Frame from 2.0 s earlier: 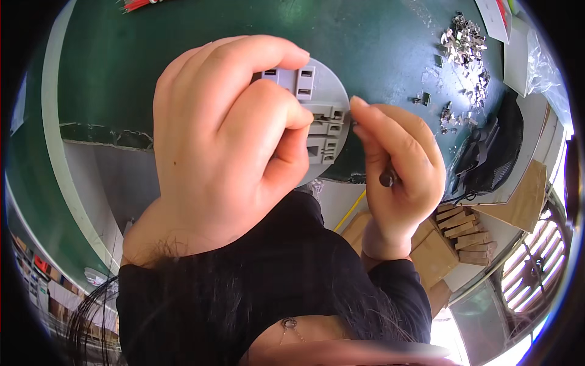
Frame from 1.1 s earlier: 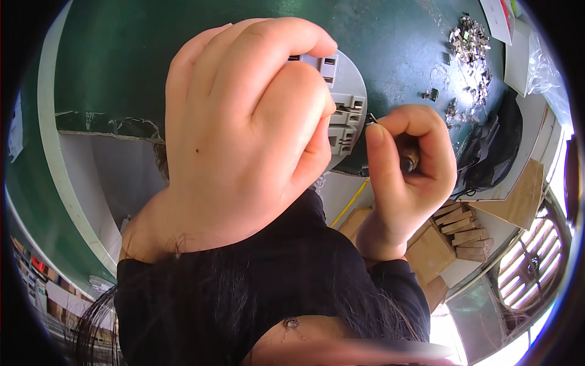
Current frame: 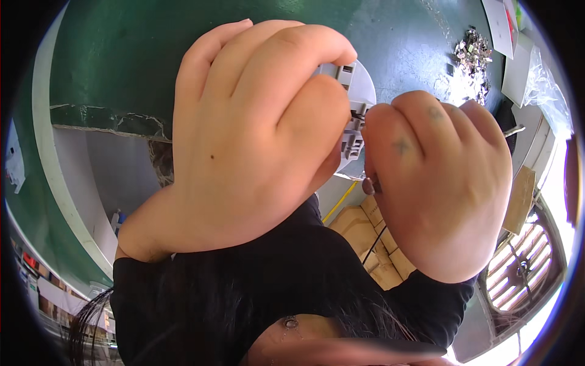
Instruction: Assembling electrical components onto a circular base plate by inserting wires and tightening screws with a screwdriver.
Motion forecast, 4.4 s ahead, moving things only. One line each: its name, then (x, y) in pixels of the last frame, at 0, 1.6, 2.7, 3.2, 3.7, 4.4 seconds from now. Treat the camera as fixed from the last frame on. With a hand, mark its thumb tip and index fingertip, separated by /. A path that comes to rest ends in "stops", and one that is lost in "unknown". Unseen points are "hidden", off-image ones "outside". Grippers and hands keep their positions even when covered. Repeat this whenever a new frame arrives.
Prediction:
round gray base plate: (352, 114) (352, 114) (22, 237) hidden hidden hidden
screwdriver: (373, 185) (417, 157) (473, 166) (442, 132) (457, 132) (448, 125)
small metal contact clip: hidden hidden hidden (423, 84) (440, 80) (433, 76)
left hand: (306, 114)/(318, 109) (293, 181)/(335, 125) unknown
right hand: (387, 121)/(395, 109) (513, 318)/(468, 251) (506, 194)/(479, 179) (425, 93)/(434, 84) (440, 88)/(454, 81) (427, 79)/(443, 72)

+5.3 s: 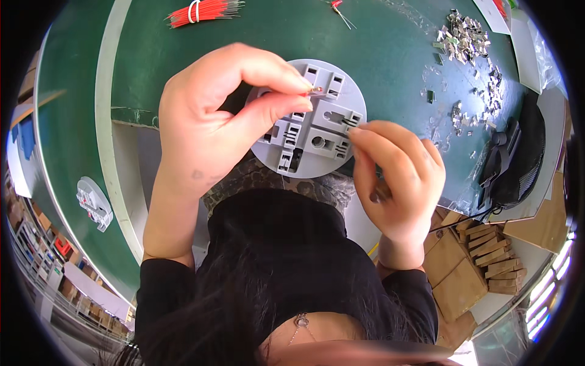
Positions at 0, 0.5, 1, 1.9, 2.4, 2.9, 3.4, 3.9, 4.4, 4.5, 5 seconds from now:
round gray base plate: (306, 119) (311, 149) (308, 152) (325, 149) stops
screwdriver: (379, 193) (391, 228) (398, 238) (385, 217) (379, 217) (366, 224) (451, 197) (426, 191) (395, 207) (395, 205) (384, 200)
red indicator lamp with wire leads: (313, 91) (325, 161) (323, 162) (317, 161) (313, 160) (317, 164) (314, 156) (309, 158) (322, 154) (321, 156) (327, 154)
small metal contact clip: (349, 134) hidden hidden (346, 164) (343, 157) (333, 163) (329, 165) (326, 167) (326, 167) (326, 167) hidden
left hand: (289, 98)/(294, 84) (290, 154)/(299, 150) (287, 160)/(291, 154) (279, 156)/(287, 151) (269, 162)/(278, 163) (273, 165)/(278, 167) (276, 156)/(284, 157) (271, 154)/(283, 158) (283, 154)/(293, 157) (284, 156)/(293, 158) (287, 158)/(297, 159)
right hand: (364, 149)/(358, 138) (367, 178)/(367, 172) (372, 182)/(373, 181) (353, 163)/(360, 156) (350, 162)/(352, 152) (351, 173)/(340, 163) (370, 177)/(355, 167) (406, 145)/(403, 133) (363, 161)/(362, 150) (359, 161)/(361, 151) (349, 168)/(361, 170)

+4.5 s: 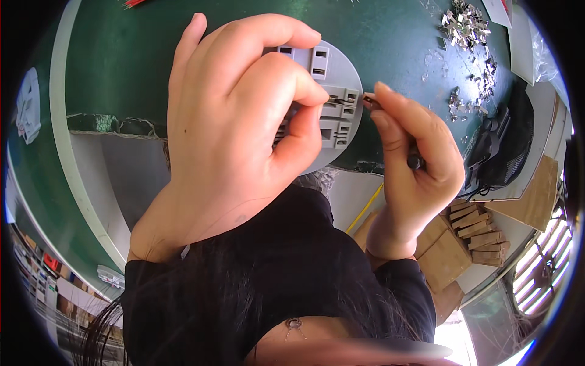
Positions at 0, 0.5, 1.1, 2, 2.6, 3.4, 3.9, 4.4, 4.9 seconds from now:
round gray base plate: (322, 106) (322, 106) (322, 106) (322, 106) (322, 106) (51, 195) hidden hidden hidden
round gray base plate: hidden hidden hidden hidden hidden hidden (239, 86) (276, 78) (276, 78)
screwdriver: (416, 160) (403, 155) (518, 105) (375, 149) (380, 118) hidden hidden hidden (444, 138)
red indicator lamp with wire leads: hidden hidden hidden hidden hidden hidden hidden outside (289, 67)
small metal contact clip: (369, 99) (364, 110) (348, 98) (342, 104) (342, 104) hidden hidden hidden hidden
left hand: (287, 100)/(304, 95) (290, 102)/(308, 98) (283, 110)/(297, 103) (280, 120)/(289, 108) (279, 180)/(317, 108) (51, 170)/(28, 178) (254, 146)/(221, 2) outside (248, 62)/(268, 29)
right hand: (372, 112)/(378, 98) (359, 120)/(376, 121) (375, 110)/(379, 102) (504, 333)/(444, 261) unknown

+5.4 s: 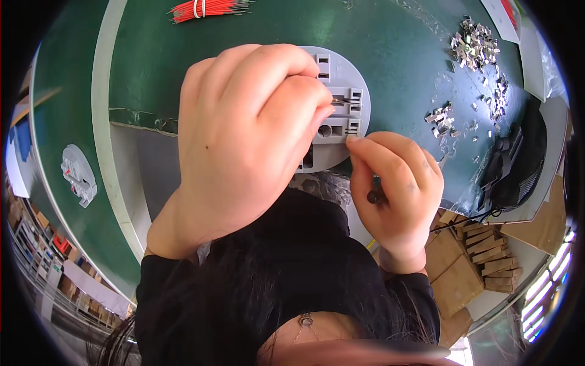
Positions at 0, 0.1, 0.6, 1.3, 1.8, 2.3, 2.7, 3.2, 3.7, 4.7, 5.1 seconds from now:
round gray base plate: (324, 110) (325, 106) (324, 126) stops
screwdriver: (377, 195) (382, 190) (417, 180) (412, 175) (392, 171) (385, 167) (390, 167) (355, 157) (487, 166) (410, 209) (409, 205)
red indicator lamp with wire leads: (336, 101) (339, 96) (333, 121) (338, 120) (338, 124) hidden hidden hidden (318, 128) (312, 133) (322, 132)
small metal contact clip: hidden hidden hidden (369, 127) (360, 129) (356, 125) (360, 124) (348, 131) (335, 137) stops
left hand: (306, 101)/(316, 93) (307, 98)/(317, 90) (297, 124)/(308, 117) (298, 125)/(306, 119) (299, 126)/(306, 120) (297, 124)/(300, 117) (297, 125)/(300, 119) (297, 126)/(300, 116) (284, 124)/(290, 124) (270, 131)/(282, 128) (286, 130)/(291, 128)
right hand: (365, 153)/(360, 142) (361, 151)/(358, 138) (383, 143)/(388, 125) (387, 141)/(384, 123) (386, 137)/(373, 124) (385, 133)/(373, 123) (387, 130)/(374, 122) (384, 138)/(360, 117) (467, 139)/(469, 115) (402, 170)/(392, 161) (387, 162)/(379, 150)

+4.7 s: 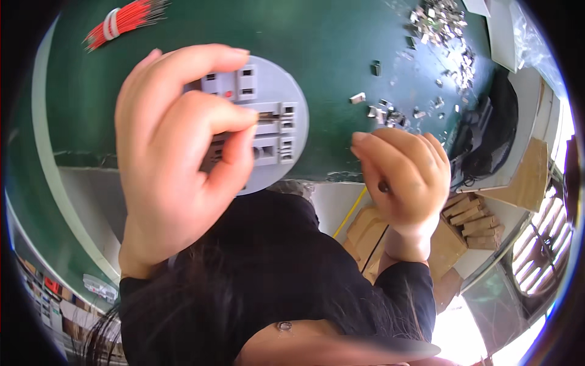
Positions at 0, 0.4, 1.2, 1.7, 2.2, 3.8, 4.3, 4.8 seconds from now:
screwdriver: (385, 186) (384, 183) (367, 162) (350, 155) (470, 98) (302, 148) (292, 145) (251, 172)
red indicator lamp with wire leads: (265, 117) (281, 111) (278, 117) (279, 121) (282, 123) (292, 120) stops
small metal contact clip: hidden hidden (313, 113) (305, 128) (283, 121) (291, 119) (291, 119) hidden
left hand: (219, 122)/(230, 117) (236, 118)/(241, 115) (234, 124)/(237, 125) (230, 132)/(234, 126) (237, 130)/(237, 126) (252, 173)/(252, 140) (245, 184)/(263, 126) (250, 186)/(273, 125)
right hand: (370, 146)/(358, 137) (353, 139)/(344, 127) (319, 126)/(321, 112) (300, 138)/(322, 134) (321, 129)/(306, 118) (467, 349)/(395, 261) (439, 364)/(381, 258) (310, 274)/(313, 171)

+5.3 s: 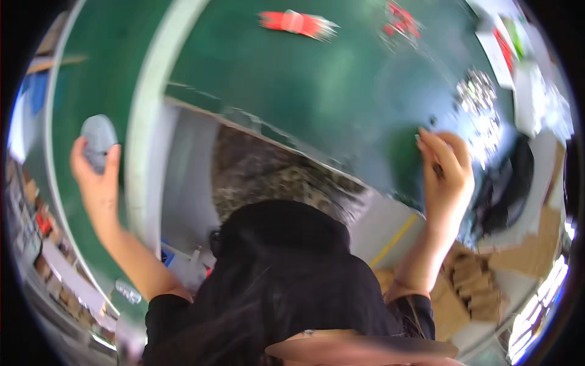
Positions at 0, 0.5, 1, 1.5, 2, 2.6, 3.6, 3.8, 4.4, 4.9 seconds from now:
round gray base plate: (99, 143) (81, 174) stops
round gray base plate: hidden outside (349, 115) (349, 115) (350, 128) (355, 127) (373, 126) stops
screwdriver: (439, 170) (469, 174) (471, 188) (383, 174) (416, 206) (425, 201) (423, 183) (417, 183) (465, 166) (433, 184)
red indicator lamp with wire leads: hidden hidden hidden (374, 73) (367, 128) (370, 129) (376, 133) (378, 133) (374, 121) (380, 123)
small metal contact clip: hidden hidden hidden hidden hidden (399, 150) (390, 137) (390, 136) (385, 132) (385, 132)
left hand: (106, 145)/(74, 135) outside (378, 52)/(394, 20) (349, 79)/(366, 61) (341, 129)/(351, 120) (335, 135)/(356, 121) (334, 139)/(358, 126) (334, 139)/(361, 125) (334, 113)/(353, 109) (342, 119)/(359, 114)
right hand: (428, 149)/(429, 134) (454, 131)/(459, 119) (455, 142)/(469, 134) (388, 146)/(383, 128) (394, 177)/(403, 157) (402, 159)/(411, 150) (401, 154)/(401, 134) (403, 154)/(399, 133) (436, 140)/(439, 121) (405, 149)/(408, 138)

